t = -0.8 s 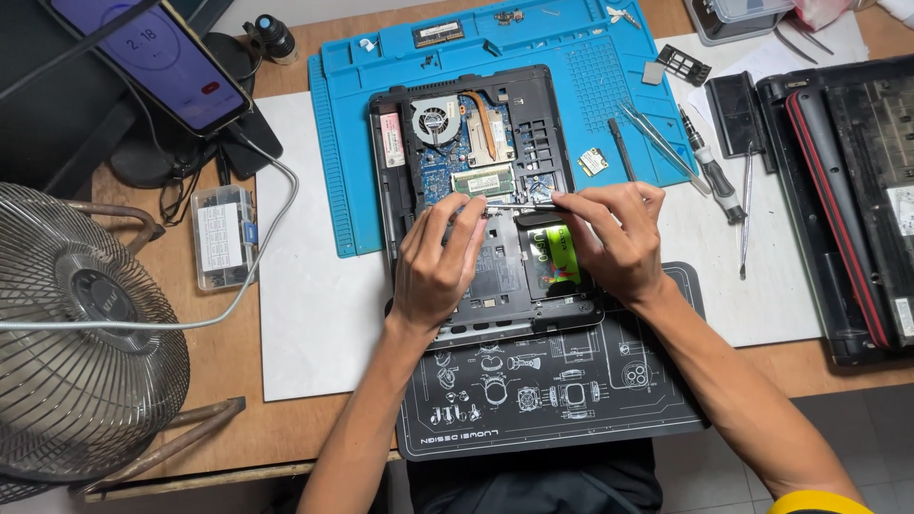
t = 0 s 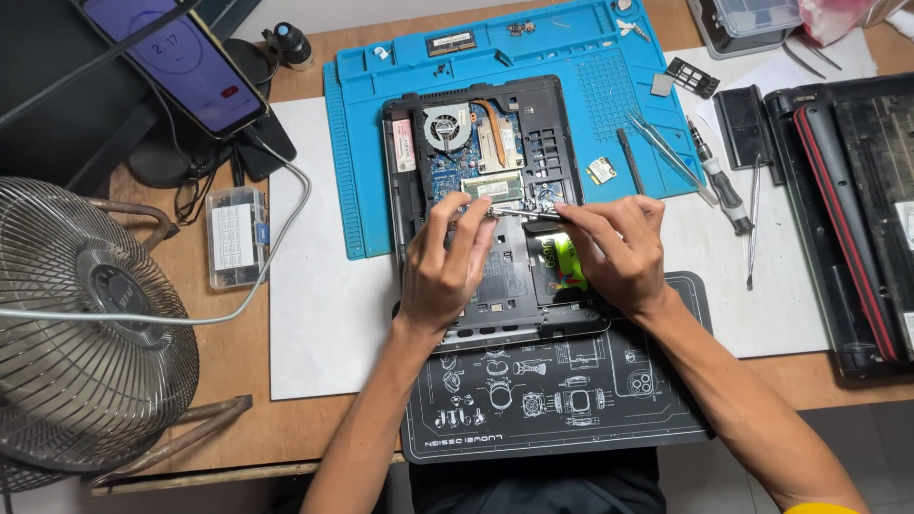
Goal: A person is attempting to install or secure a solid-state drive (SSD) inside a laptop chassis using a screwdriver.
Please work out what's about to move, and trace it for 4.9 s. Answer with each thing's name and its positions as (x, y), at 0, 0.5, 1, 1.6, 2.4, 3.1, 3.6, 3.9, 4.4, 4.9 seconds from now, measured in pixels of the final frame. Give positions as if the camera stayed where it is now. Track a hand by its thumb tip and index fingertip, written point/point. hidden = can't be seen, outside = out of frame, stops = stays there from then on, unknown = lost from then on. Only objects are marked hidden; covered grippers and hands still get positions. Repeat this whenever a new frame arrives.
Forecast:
black precision screwdriver with blue cap: (560, 216) (565, 219) (565, 219) (561, 215) (556, 219) (550, 203) (548, 205) (553, 202) (559, 201) (571, 199)
left hand: (487, 218)/(492, 201) (489, 221)/(489, 210) (489, 220)/(498, 208) (488, 221)/(495, 212) (480, 219)/(486, 218) (436, 194)/(440, 192) (449, 199)/(450, 199) (449, 199)/(449, 199) (452, 202)/(451, 200) (460, 207)/(461, 204)
right hand: (563, 212)/(559, 208) (562, 221)/(563, 208) (562, 219)/(560, 209) (559, 211)/(554, 206) (554, 217)/(548, 213) (572, 204)/(567, 195) (572, 203)/(566, 194) (575, 200)/(569, 191) (578, 200)/(571, 193) (584, 199)/(579, 192)

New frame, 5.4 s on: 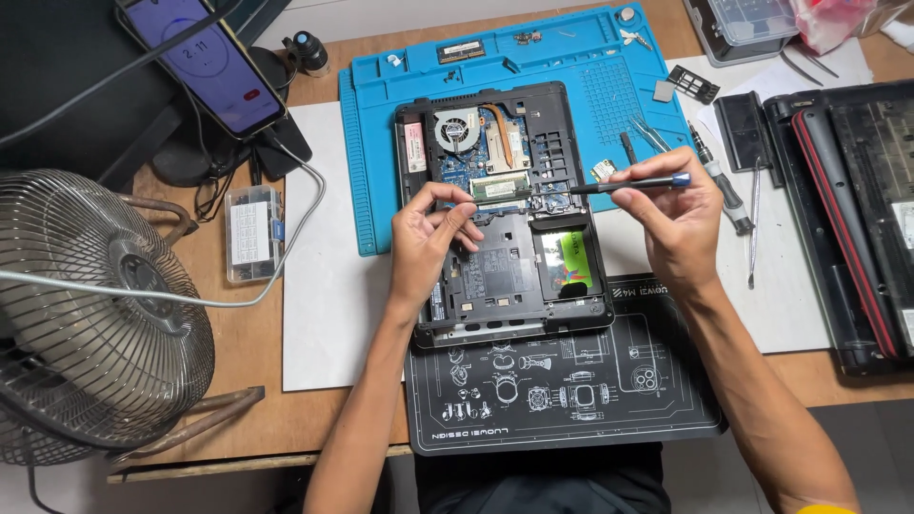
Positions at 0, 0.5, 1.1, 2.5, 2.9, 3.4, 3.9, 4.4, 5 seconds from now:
black precision screwdriver with blue cap: (594, 188) (665, 180) (660, 171) (639, 158) (634, 157) (632, 158) (629, 161) (601, 178) (582, 191)
left hand: (471, 203)/(472, 200) (519, 257)/(487, 174) (562, 293)/(559, 240) (562, 297)/(558, 239) (564, 298)/(558, 239) (561, 298)/(555, 242) (559, 295)/(553, 247) (516, 231)/(501, 206) (503, 227)/(506, 214)
right hand: (613, 189)/(633, 175) (674, 176)/(761, 141) (673, 170)/(716, 149) (626, 150)/(676, 127) (642, 149)/(678, 128) (636, 151)/(674, 124) (630, 161)/(673, 133) (624, 170)/(636, 151) (600, 188)/(611, 166)

